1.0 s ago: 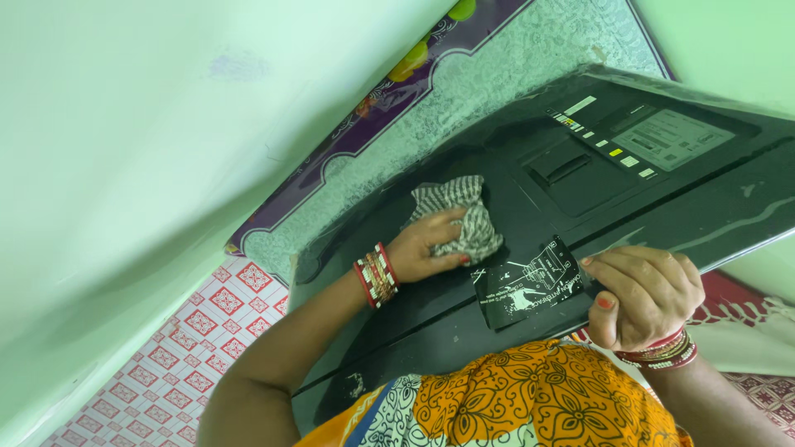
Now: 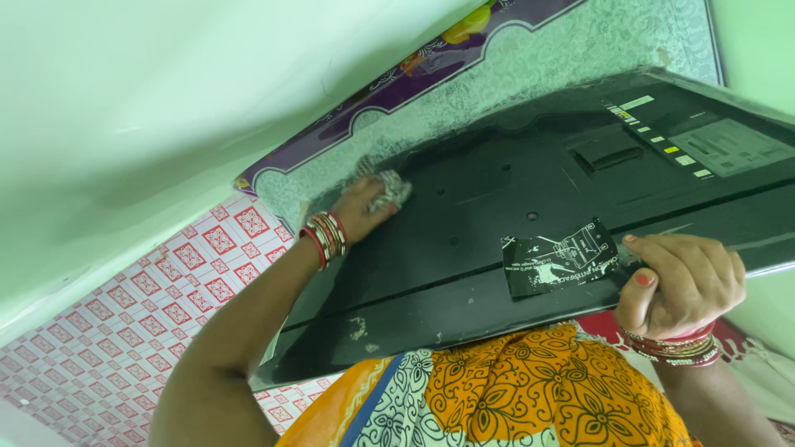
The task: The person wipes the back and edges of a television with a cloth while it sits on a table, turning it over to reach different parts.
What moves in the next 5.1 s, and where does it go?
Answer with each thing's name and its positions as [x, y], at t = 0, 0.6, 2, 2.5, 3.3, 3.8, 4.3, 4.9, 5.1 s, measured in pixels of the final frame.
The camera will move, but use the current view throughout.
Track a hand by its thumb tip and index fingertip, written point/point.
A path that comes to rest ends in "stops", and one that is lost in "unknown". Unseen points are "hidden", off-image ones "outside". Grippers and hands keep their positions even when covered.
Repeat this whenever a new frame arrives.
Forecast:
black flat-screen television: [528, 217] [523, 213] [435, 239] [439, 234] [316, 318] [297, 286] [302, 279] [285, 264] [282, 257]
grey checked cloth: [388, 187] [437, 215] [254, 305] [245, 299] [320, 274] [283, 297] [292, 271] [318, 182] [302, 198]
left hand: [391, 211]/[383, 189] [440, 260]/[445, 232] [287, 323]/[253, 316] [273, 312]/[245, 306] [264, 358]/[212, 367] [270, 348]/[209, 379] [258, 359]/[250, 336] [254, 361]/[258, 341] [255, 361]/[259, 341]
right hand: [645, 265]/[634, 243] [641, 266]/[629, 240] [676, 193]/[648, 186] [570, 190]/[586, 171] [333, 251]/[330, 238] [315, 301]/[284, 272] [339, 292]/[305, 284] [319, 200]/[315, 181] [307, 222]/[300, 206]

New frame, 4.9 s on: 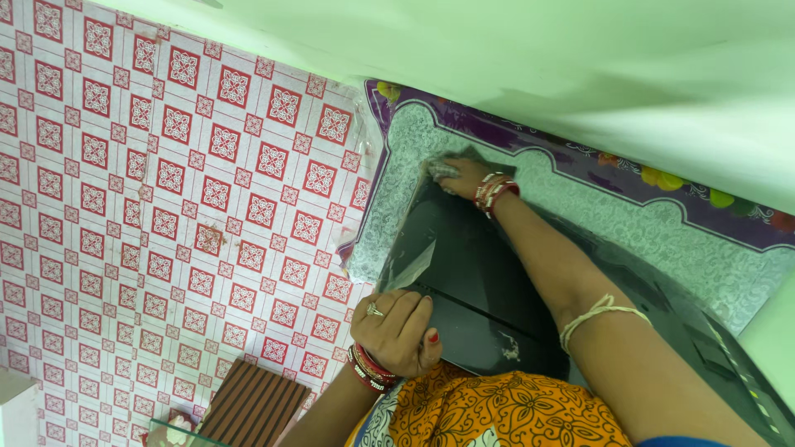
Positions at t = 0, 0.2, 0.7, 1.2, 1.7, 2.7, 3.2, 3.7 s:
black flat-screen television: [609, 292] [601, 281] [564, 305] [619, 321] [631, 364] [577, 309] [592, 324] [633, 348]
grey checked cloth: [447, 168] [415, 162] [490, 171] [433, 244] [511, 222] [499, 187] [427, 198] [519, 317]
left hand: [435, 321]/[427, 296] [434, 321]/[425, 296] [433, 322]/[425, 292] [431, 323]/[422, 287] [420, 326]/[416, 291] [426, 326]/[419, 292] [438, 309]/[432, 273] [449, 283]/[444, 266]
right hand: [438, 182]/[439, 162] [402, 186]/[402, 165] [483, 183]/[494, 165] [452, 271]/[459, 251] [508, 227]/[506, 206] [485, 179]/[501, 181] [427, 211]/[427, 188] [530, 356]/[515, 294]

